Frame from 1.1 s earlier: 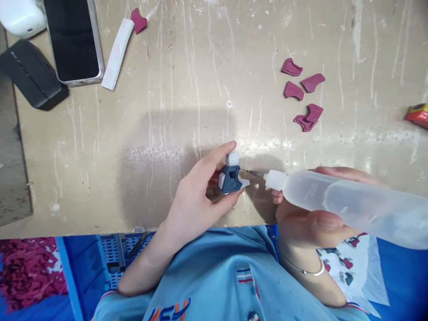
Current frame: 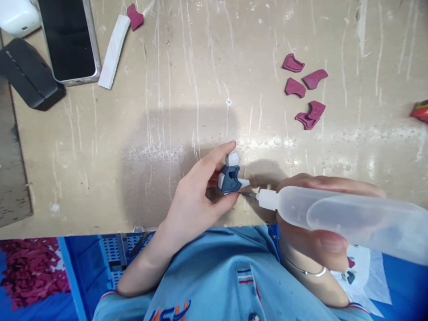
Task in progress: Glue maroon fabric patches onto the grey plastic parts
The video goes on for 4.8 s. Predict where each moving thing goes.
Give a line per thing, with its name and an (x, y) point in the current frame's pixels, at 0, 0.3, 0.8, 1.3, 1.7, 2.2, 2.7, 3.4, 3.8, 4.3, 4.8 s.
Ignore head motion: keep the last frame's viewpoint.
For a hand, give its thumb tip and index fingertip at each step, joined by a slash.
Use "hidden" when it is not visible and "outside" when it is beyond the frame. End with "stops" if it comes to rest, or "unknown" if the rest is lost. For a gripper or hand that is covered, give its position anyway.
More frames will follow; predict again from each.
clear plastic glue bottle with needle tip: (354, 220) (373, 187) (395, 150) (413, 136) stops
grey and white plastic part: (231, 178) (230, 177) (226, 178) (223, 181) (225, 178) (231, 178) (229, 179) (226, 178) (229, 178) (224, 180) (239, 175)
maroon fabric patch: (316, 111) (316, 111) (316, 111) (316, 111) (326, 113) (255, 176) (235, 177) (229, 180) (231, 182) (221, 182) (234, 181)
left hand: (235, 192)/(240, 147) (237, 190)/(238, 146) (232, 188)/(229, 148) (230, 186)/(223, 152) (231, 187)/(225, 152) (237, 190)/(235, 149) (230, 190)/(233, 151) (231, 193)/(229, 151) (236, 191)/(224, 147) (239, 191)/(223, 152) (238, 189)/(245, 172)

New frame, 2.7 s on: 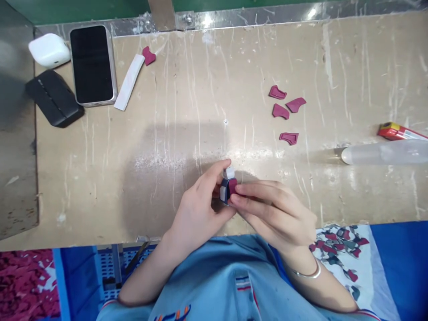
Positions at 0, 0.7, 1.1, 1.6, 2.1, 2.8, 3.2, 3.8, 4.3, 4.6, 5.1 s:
grey and white plastic part: (227, 189) (225, 188) (228, 188) (224, 190) (237, 186) (239, 192) (241, 200) (244, 213) (247, 216) (246, 220) (243, 218)
maroon fabric patch: (233, 187) (228, 190) (229, 192) (220, 191) (232, 191) (239, 199) (240, 197) (241, 204) (243, 206) (246, 213) (240, 208)
left hand: (229, 199)/(231, 164) (230, 202)/(227, 164) (235, 200)/(223, 161) (237, 199)/(222, 166) (236, 198)/(241, 183) (240, 198)/(235, 185) (241, 210)/(244, 184) (232, 210)/(237, 211) (241, 217)/(239, 212) (234, 215)/(241, 216) (251, 225)/(240, 198)
right hand: (234, 198)/(225, 199) (229, 198)/(221, 203) (236, 207)/(233, 196) (229, 202)/(243, 198) (232, 203)/(264, 179) (233, 201)/(249, 186) (246, 210)/(243, 194) (246, 230)/(244, 208) (244, 243)/(247, 213) (234, 244)/(258, 219) (231, 237)/(251, 225)

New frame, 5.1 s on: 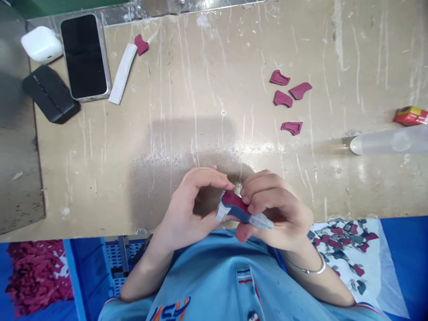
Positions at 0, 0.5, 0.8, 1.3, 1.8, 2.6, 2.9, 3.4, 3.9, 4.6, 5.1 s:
grey and white plastic part: (237, 211) (238, 212) (239, 213) (238, 215) (238, 215) (239, 217) (239, 217) (237, 221) (240, 212) (245, 199) (234, 200)
maroon fabric patch: (235, 201) (235, 202) (237, 203) (237, 205) (235, 205) (237, 206) (236, 207) (234, 209) (235, 201) (240, 197) (231, 203)
left hand: (246, 218)/(234, 191) (248, 220)/(232, 196) (248, 223)/(225, 208) (250, 227)/(225, 214) (251, 232)/(222, 204) (252, 228)/(225, 214) (252, 229)/(224, 218) (251, 227)/(222, 219) (241, 211)/(229, 188) (248, 242)/(235, 187) (228, 202)/(230, 183)
right hand: (225, 230)/(246, 218) (233, 239)/(246, 218) (234, 242)/(247, 219) (235, 243)/(246, 220) (233, 245)/(246, 221) (237, 250)/(248, 221) (232, 251)/(246, 222) (241, 258)/(246, 223) (239, 237)/(245, 215) (242, 207)/(296, 191) (239, 207)/(273, 196)

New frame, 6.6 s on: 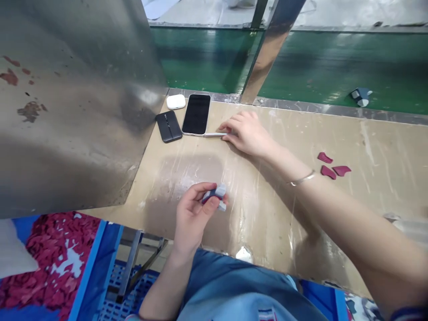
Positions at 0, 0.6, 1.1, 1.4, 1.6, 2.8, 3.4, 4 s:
grey and white plastic part: (214, 196) (248, 207) (247, 213) (247, 213) (247, 212) (249, 214) (250, 214) (249, 210)
maroon fabric patch: (206, 199) (251, 209) (251, 215) (250, 215) (251, 214) (252, 215) (253, 216) (251, 211)
white folded strip: (217, 135) (260, 195) (256, 200) (257, 202) (259, 201) (260, 202) (258, 201) (315, 199)
left hand: (220, 197)/(214, 188) (261, 211)/(250, 194) (261, 217)/(242, 195) (261, 215)/(237, 196) (260, 214)/(234, 196) (258, 217)/(234, 207) (259, 218)/(236, 209) (257, 211)/(229, 206)
right hand: (223, 136)/(219, 135) (265, 199)/(267, 195) (259, 206)/(263, 211) (260, 205)/(264, 215) (263, 206)/(264, 214) (262, 208)/(269, 216) (265, 211)/(268, 219) (314, 211)/(317, 207)

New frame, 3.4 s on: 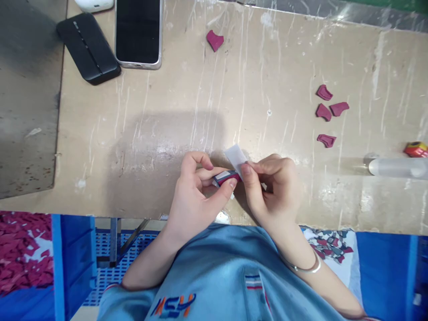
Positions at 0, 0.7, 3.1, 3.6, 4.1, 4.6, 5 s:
clear plastic glue bottle with needle tip: (400, 168) (400, 168) (400, 168) (400, 168) (400, 168) (379, 177) (336, 187)
grey and white plastic part: (227, 177) (225, 172) (296, 156) stops
white folded strip: (237, 160) (311, 148) hidden (189, 80) stops
grey and white plastic part: hidden hidden (384, 2) hidden (277, 188) (271, 179) (262, 179)
left hand: (237, 181)/(207, 174) (235, 173)/(198, 172) (186, 90)/(204, 76) unknown
right hand: (244, 172)/(248, 181) (305, 163)/(311, 157) outside unknown

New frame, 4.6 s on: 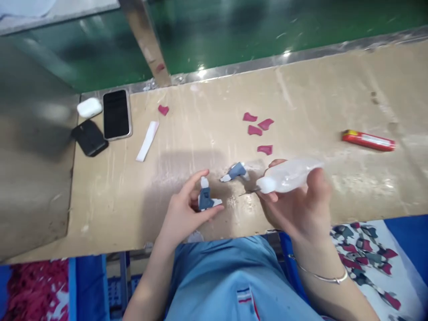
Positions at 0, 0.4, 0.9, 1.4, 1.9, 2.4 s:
clear plastic glue bottle with needle tip: (292, 176) (263, 190) (267, 191) (267, 205) (282, 202) (277, 193)
right hand: (311, 164)/(270, 170) (256, 197)/(245, 180) (254, 198)/(244, 182) (256, 219)/(240, 193) (265, 210)/(254, 193) (267, 203)/(251, 186)

